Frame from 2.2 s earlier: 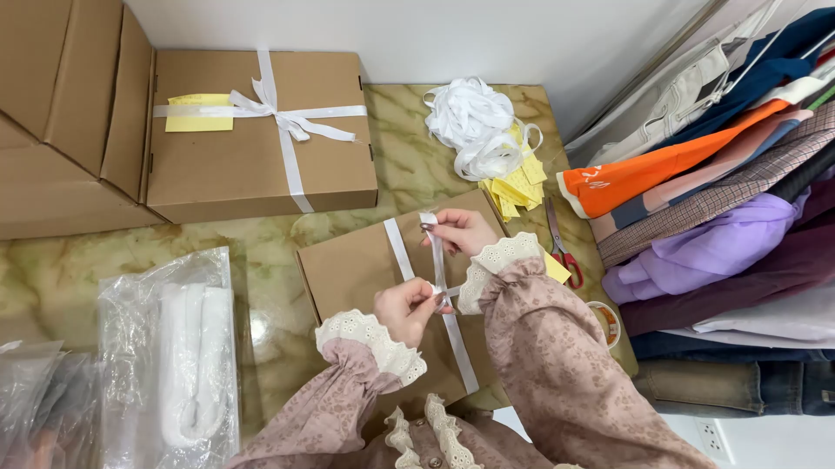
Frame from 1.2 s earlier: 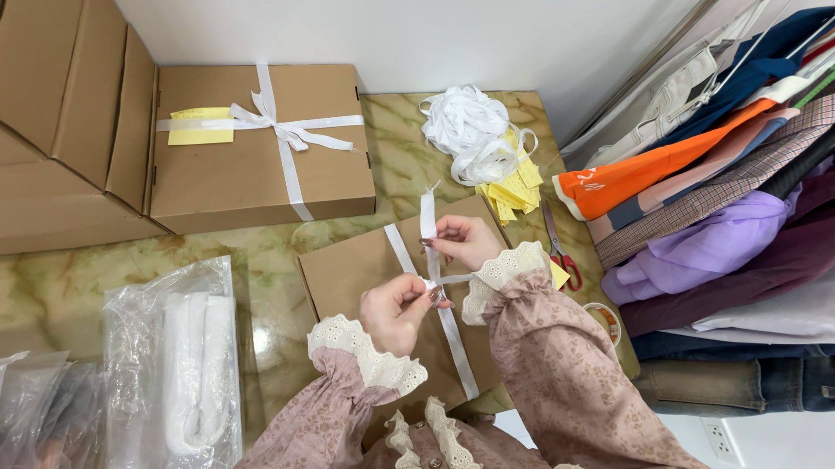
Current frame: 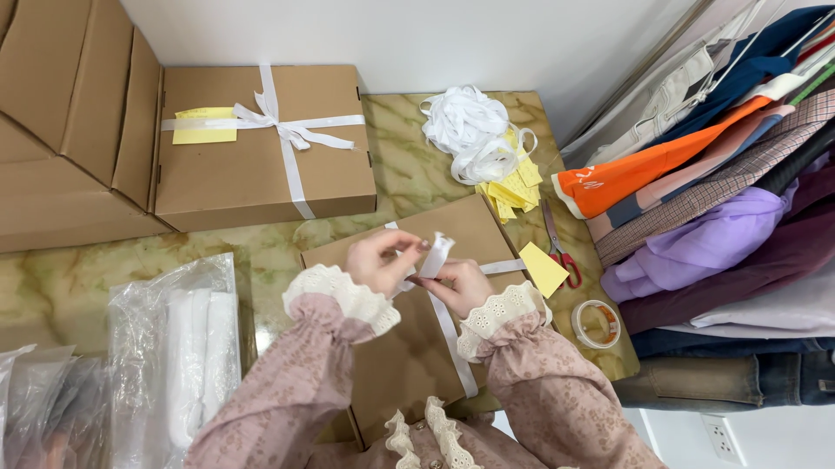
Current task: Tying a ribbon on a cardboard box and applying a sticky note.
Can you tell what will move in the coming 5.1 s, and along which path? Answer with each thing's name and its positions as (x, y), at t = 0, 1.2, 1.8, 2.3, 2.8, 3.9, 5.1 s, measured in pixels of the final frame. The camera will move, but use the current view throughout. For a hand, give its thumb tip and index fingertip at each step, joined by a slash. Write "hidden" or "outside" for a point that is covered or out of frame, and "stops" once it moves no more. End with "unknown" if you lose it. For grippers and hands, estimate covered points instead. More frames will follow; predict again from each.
white ribbon: (423, 276) (414, 290) stops
left hand: (422, 248)/(421, 248) (402, 316)/(394, 304) (380, 293)/(378, 290) (387, 297)/(379, 292) (401, 306)/(392, 309) (404, 298)/(407, 287) (409, 294)/(401, 327)
right hand: (421, 284)/(418, 286) (414, 293)/(409, 293) (406, 303)/(399, 299) (401, 295)/(406, 303) (402, 299)/(414, 306) (411, 311)/(418, 309) (391, 280)/(397, 277)

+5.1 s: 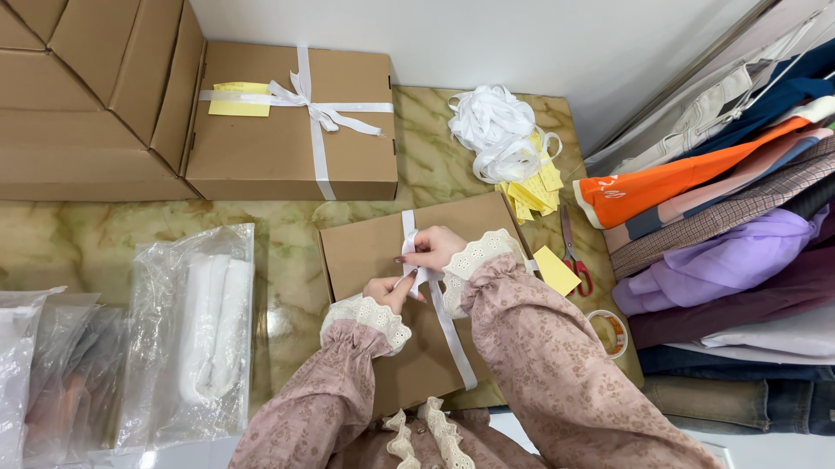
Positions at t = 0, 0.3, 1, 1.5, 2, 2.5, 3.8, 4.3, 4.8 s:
left hand: (420, 275)/(410, 306) (416, 274)/(412, 301) (412, 269)/(414, 292) (410, 270)/(411, 299) (409, 278)/(410, 298) (414, 286)/(411, 302) (369, 269)/(365, 276) (366, 268)/(364, 276) (386, 252)/(379, 261)
right hand: (403, 262)/(409, 260) (404, 260)/(403, 249) (428, 295)/(417, 282) (429, 288)/(421, 265) (422, 290)/(417, 267) (416, 289)/(416, 289) (489, 291)/(498, 302) (493, 294)/(500, 304) (481, 268)/(484, 254)

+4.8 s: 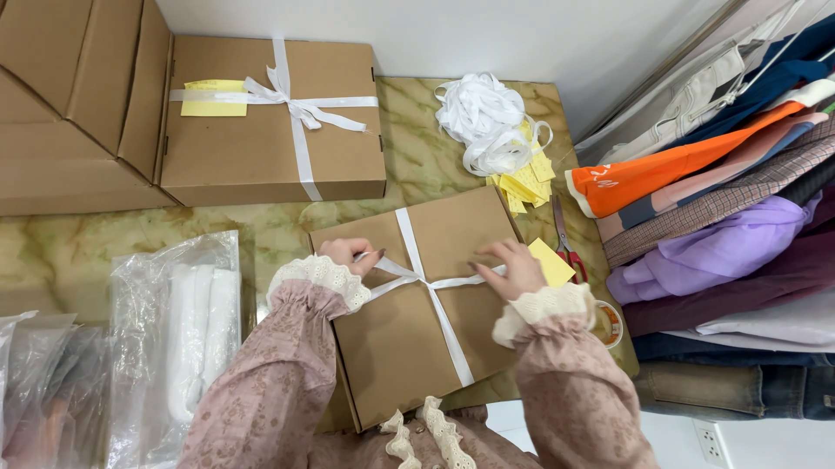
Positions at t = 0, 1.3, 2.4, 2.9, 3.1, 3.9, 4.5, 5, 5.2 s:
left hand: (378, 256)/(372, 265) (412, 284)/(421, 254) (431, 269)/(429, 281) (435, 272)/(432, 289) (438, 278)/(434, 293) (436, 260)/(438, 271) (433, 266)/(435, 278) (429, 275)/(436, 286) (432, 266)/(434, 278)
right hand: (477, 267)/(478, 252) (420, 268)/(419, 266) (461, 290)/(463, 285) (462, 273)/(462, 270) (451, 262)/(451, 260) (444, 272)/(441, 274) (441, 277)/(436, 272) (447, 264)/(442, 264) (443, 278)/(441, 280)

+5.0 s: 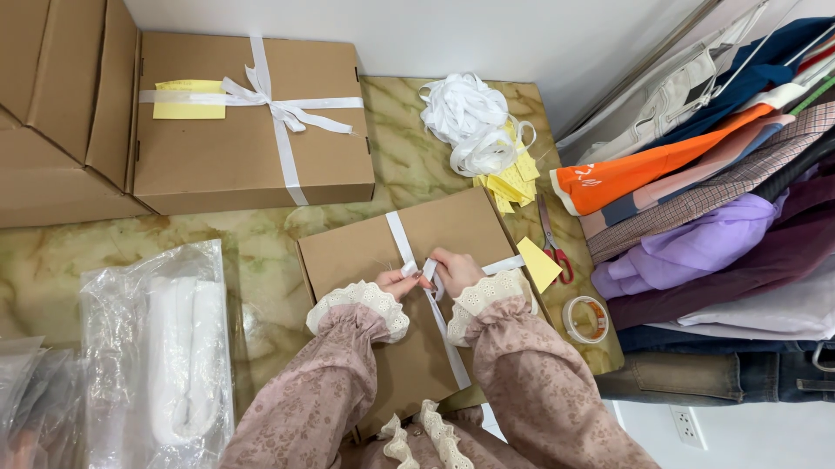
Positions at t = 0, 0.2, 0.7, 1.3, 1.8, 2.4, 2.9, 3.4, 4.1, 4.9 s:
left hand: (421, 276)/(428, 288) (424, 267)/(426, 280) (419, 268)/(426, 274) (425, 261)/(430, 264) (410, 263)/(417, 266) (431, 269)/(432, 279) (424, 270)/(418, 276) (427, 273)/(418, 276) (422, 297)/(415, 283) (421, 293)/(416, 283)
right hand: (437, 265)/(431, 265) (432, 279)/(430, 281) (431, 281)/(428, 290) (421, 289)/(415, 283) (431, 279)/(429, 277) (428, 278)/(423, 276) (428, 286)/(433, 271) (428, 288)/(438, 268) (434, 273)/(433, 273) (434, 273)/(435, 274)

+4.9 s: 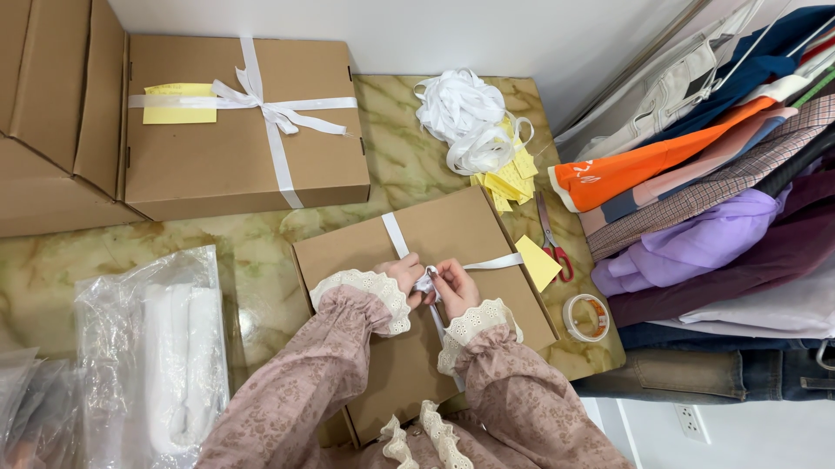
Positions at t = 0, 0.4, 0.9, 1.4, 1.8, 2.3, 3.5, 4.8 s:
right hand: (433, 275)/(433, 275) (433, 273)/(435, 274) (429, 277)/(432, 276) (428, 283)/(430, 275) (430, 281)/(427, 268) (433, 273)/(426, 266) (417, 303)/(423, 296) (424, 303)/(425, 301)

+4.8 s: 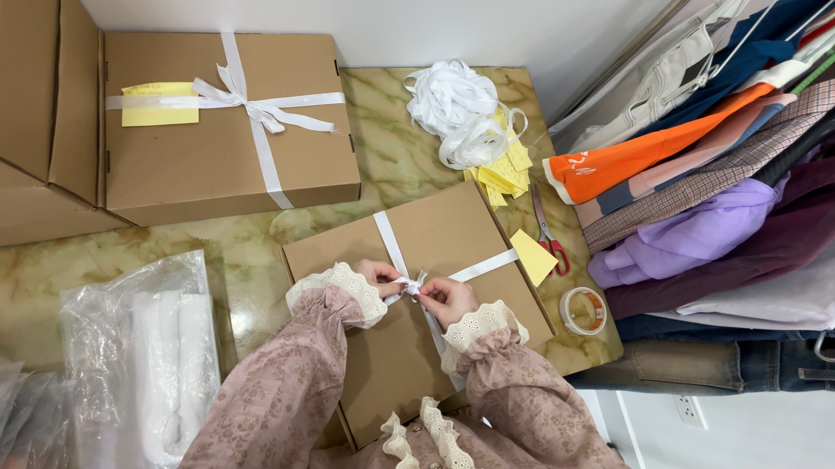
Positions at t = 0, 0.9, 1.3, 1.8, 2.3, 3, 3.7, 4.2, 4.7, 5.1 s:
flat brown cardboard box: (412, 298) (412, 298) (412, 298) (412, 298) (402, 293) (392, 289) stops
yellow sticky note: (532, 257) (532, 257) (532, 257) (532, 257) (532, 257) (532, 257) (530, 257) (528, 290) (471, 359) (472, 355)
left hand: (403, 289)/(403, 284) (383, 291)/(381, 292) (381, 288)/(381, 289) (345, 294)/(323, 272) (327, 310)/(282, 291) (362, 306)/(324, 285) (361, 307)/(327, 286) (358, 310)/(323, 286) (447, 360)/(435, 313) (449, 364)/(446, 326)
right hand: (419, 300)/(420, 299) (451, 305)/(450, 303) (453, 304)/(453, 304) (495, 284)/(519, 264) (490, 297)/(517, 273) (520, 269)/(541, 242) (523, 259)/(535, 251) (522, 275)/(522, 269) (492, 266)/(488, 256) (496, 253)/(495, 243)

